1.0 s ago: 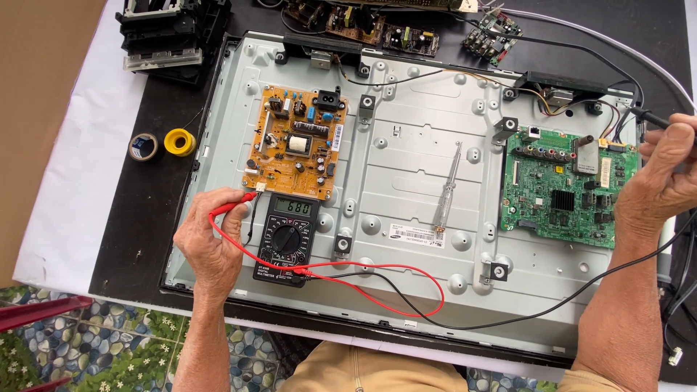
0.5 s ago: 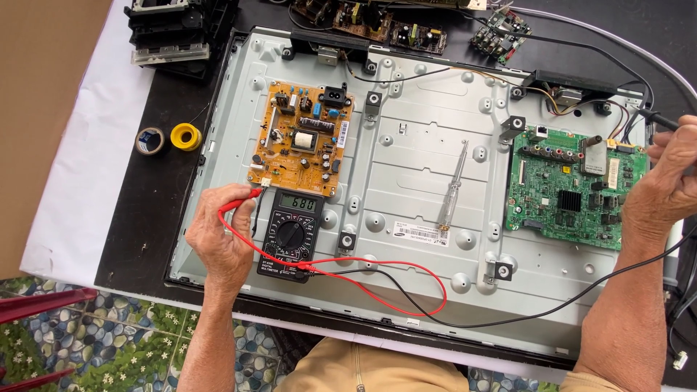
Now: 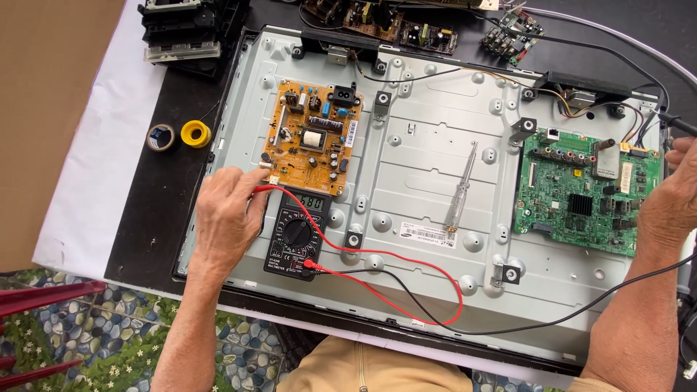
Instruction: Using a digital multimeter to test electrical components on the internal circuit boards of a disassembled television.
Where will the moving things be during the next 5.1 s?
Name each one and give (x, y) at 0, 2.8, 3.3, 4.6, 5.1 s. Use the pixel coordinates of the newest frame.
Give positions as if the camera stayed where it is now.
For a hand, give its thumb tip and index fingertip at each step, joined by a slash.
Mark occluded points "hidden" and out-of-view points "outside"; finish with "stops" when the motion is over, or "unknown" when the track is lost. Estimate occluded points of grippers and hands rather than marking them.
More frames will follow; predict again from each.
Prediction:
red multimeter probe: (261, 188) (253, 208) (254, 210) stops
black multimeter probe: (682, 125) hidden (688, 126) (681, 143) (672, 141)
left hand: (263, 185)/(264, 167) (264, 204)/(261, 195) (266, 206)/(264, 198) stops

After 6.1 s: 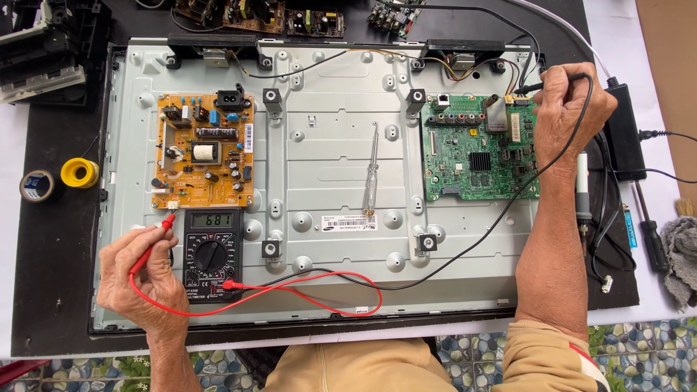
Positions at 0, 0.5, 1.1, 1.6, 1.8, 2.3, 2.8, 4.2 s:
right hand: (561, 65)/(548, 78) (558, 66)/(545, 79) (558, 70)/(555, 74) (562, 72)/(548, 80) (560, 72)/(548, 79) (557, 74)/(548, 77) (557, 73)/(549, 79) (575, 65)/(559, 77)

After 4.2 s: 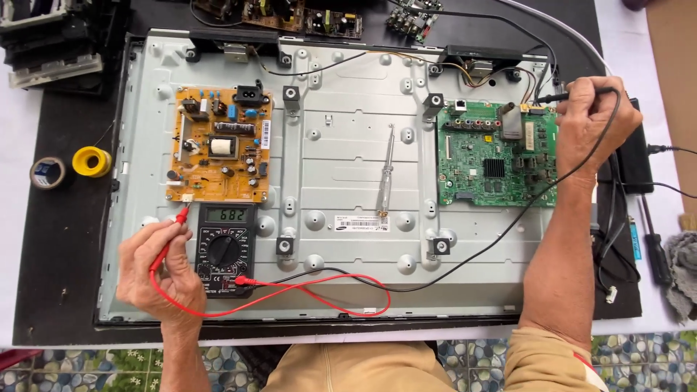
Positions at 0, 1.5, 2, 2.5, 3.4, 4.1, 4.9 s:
right hand: (591, 78)/(574, 88) (579, 79)/(564, 90) (584, 77)/(570, 89) (594, 80)/(580, 91) (600, 82)/(592, 92) (600, 82)/(590, 92) (593, 80)/(580, 91)

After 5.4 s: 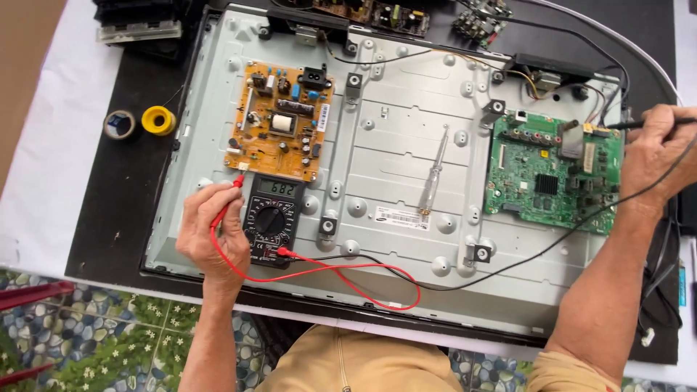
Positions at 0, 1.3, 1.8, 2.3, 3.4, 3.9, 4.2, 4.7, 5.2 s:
right hand: (668, 110)/(652, 121) (652, 122)/(644, 126) (655, 121)/(642, 123) (674, 111)/(655, 119) (682, 114)/(665, 123) (684, 116)/(664, 124) (680, 117)/(662, 123) (676, 114)/(659, 122) (673, 112)/(653, 124)

